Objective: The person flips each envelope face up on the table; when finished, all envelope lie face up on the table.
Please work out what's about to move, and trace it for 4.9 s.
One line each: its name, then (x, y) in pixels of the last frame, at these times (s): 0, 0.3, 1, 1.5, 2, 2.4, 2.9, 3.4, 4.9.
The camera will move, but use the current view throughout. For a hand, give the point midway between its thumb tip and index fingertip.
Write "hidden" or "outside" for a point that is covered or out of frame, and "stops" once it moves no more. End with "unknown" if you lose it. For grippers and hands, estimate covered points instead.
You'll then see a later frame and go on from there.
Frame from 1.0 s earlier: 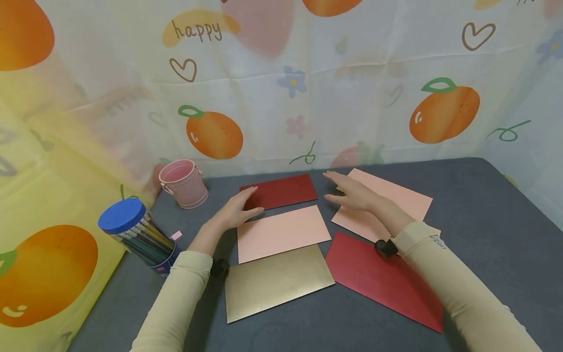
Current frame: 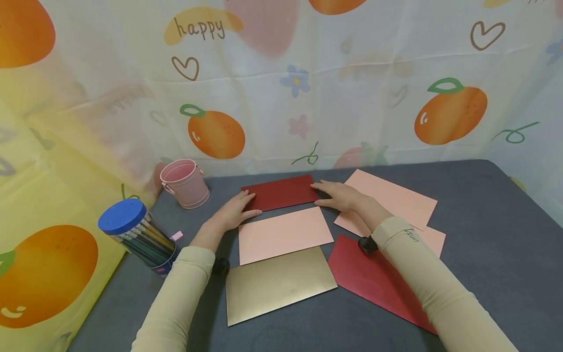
dark red envelope: (281, 194) (281, 194) (281, 187) stops
left hand: (253, 203) (253, 203) (252, 196) (248, 185) (244, 180) (240, 193) (239, 192) (238, 192) (246, 197)
right hand: (308, 194) (308, 195) (306, 188) (312, 183) (313, 184) (315, 192) (312, 189) stops

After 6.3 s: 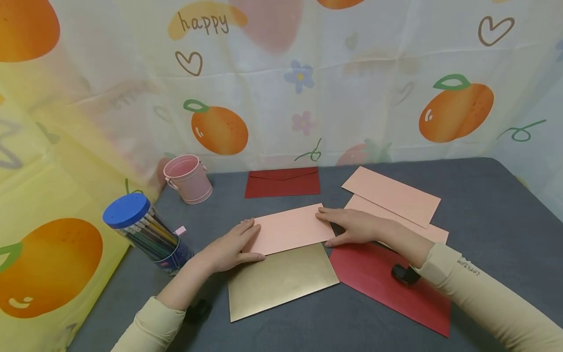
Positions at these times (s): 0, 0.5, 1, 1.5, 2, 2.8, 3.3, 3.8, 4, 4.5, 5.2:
pink envelope: (287, 230) (287, 229) (287, 229) (288, 227) (288, 222) (290, 222) (288, 222) (288, 218) (285, 214) (283, 214) (280, 215)
left hand: (258, 240) (259, 241) (258, 245) (256, 243) (257, 236) (252, 221) (245, 231) (242, 235) (239, 228) stops
right hand: (316, 229) (314, 229) (315, 230) (316, 229) (317, 217) (322, 210) (328, 217) (328, 222) (326, 220) (321, 215) (316, 219)

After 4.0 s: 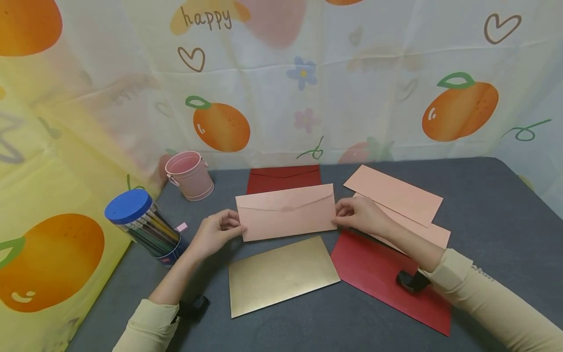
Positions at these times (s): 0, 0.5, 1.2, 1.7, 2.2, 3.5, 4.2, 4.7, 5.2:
gold envelope: (283, 276) (283, 276) (283, 276) (283, 276) (283, 276) (283, 276) (283, 275) (285, 271) (285, 257)
left hand: (240, 225) (238, 219) (238, 223) (240, 225) (242, 227) (263, 278) (264, 283) (261, 281) (252, 266)
right hand: (328, 219) (322, 214) (317, 217) (315, 217) (316, 217) (313, 252) (315, 262) (313, 260) (316, 249)

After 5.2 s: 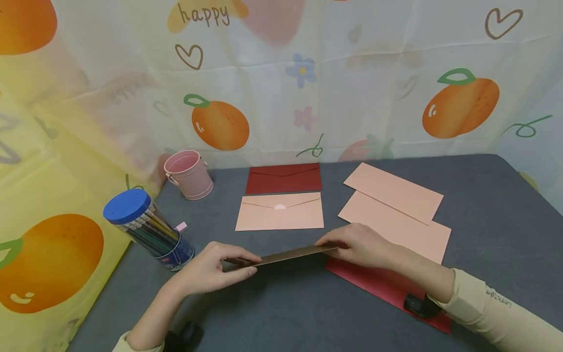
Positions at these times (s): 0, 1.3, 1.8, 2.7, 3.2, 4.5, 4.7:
gold envelope: (285, 256) (277, 244) (273, 251) (274, 255) stops
left hand: (253, 265) (230, 224) (226, 229) (229, 241) (231, 242) (299, 210) (320, 199)
right hand: (316, 248) (318, 242) (312, 237) (313, 242) unknown

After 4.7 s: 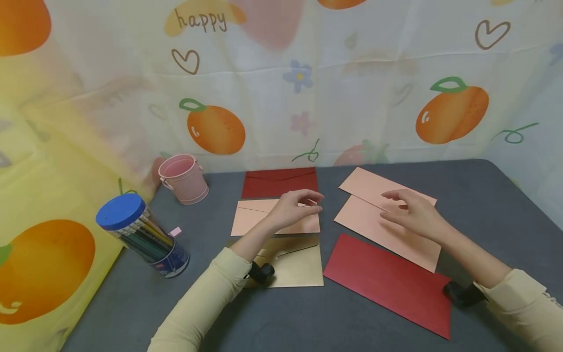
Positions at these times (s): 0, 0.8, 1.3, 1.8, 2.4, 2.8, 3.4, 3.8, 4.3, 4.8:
pink envelope: (387, 197) (386, 196) (386, 197) (381, 199) (376, 194) (374, 195) (370, 198) (372, 198) (366, 191) (364, 192)
left hand: (315, 204) (337, 186) (335, 189) (335, 191) (328, 187) (326, 184) (322, 190) (318, 204) (316, 200) (315, 197)
right hand: (375, 205) (399, 209) (398, 210) (394, 212) (396, 202) (399, 196) (399, 198) (398, 213) (397, 202) (397, 198)

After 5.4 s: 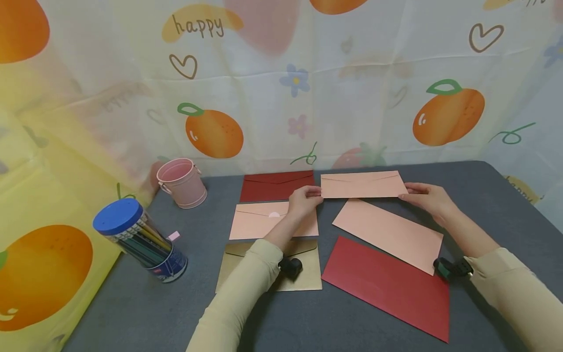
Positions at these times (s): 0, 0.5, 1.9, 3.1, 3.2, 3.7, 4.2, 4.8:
pink envelope: (387, 235) (387, 235) (387, 235) (387, 233) (387, 233) (389, 230) (392, 223) (386, 221)
left hand: (317, 193) (326, 193) (338, 215) (339, 219) (338, 218) (340, 221) (340, 214) (335, 211)
right hand: (395, 188) (396, 186) (399, 201) (404, 245) (404, 245) (404, 244) (410, 232) (414, 221)

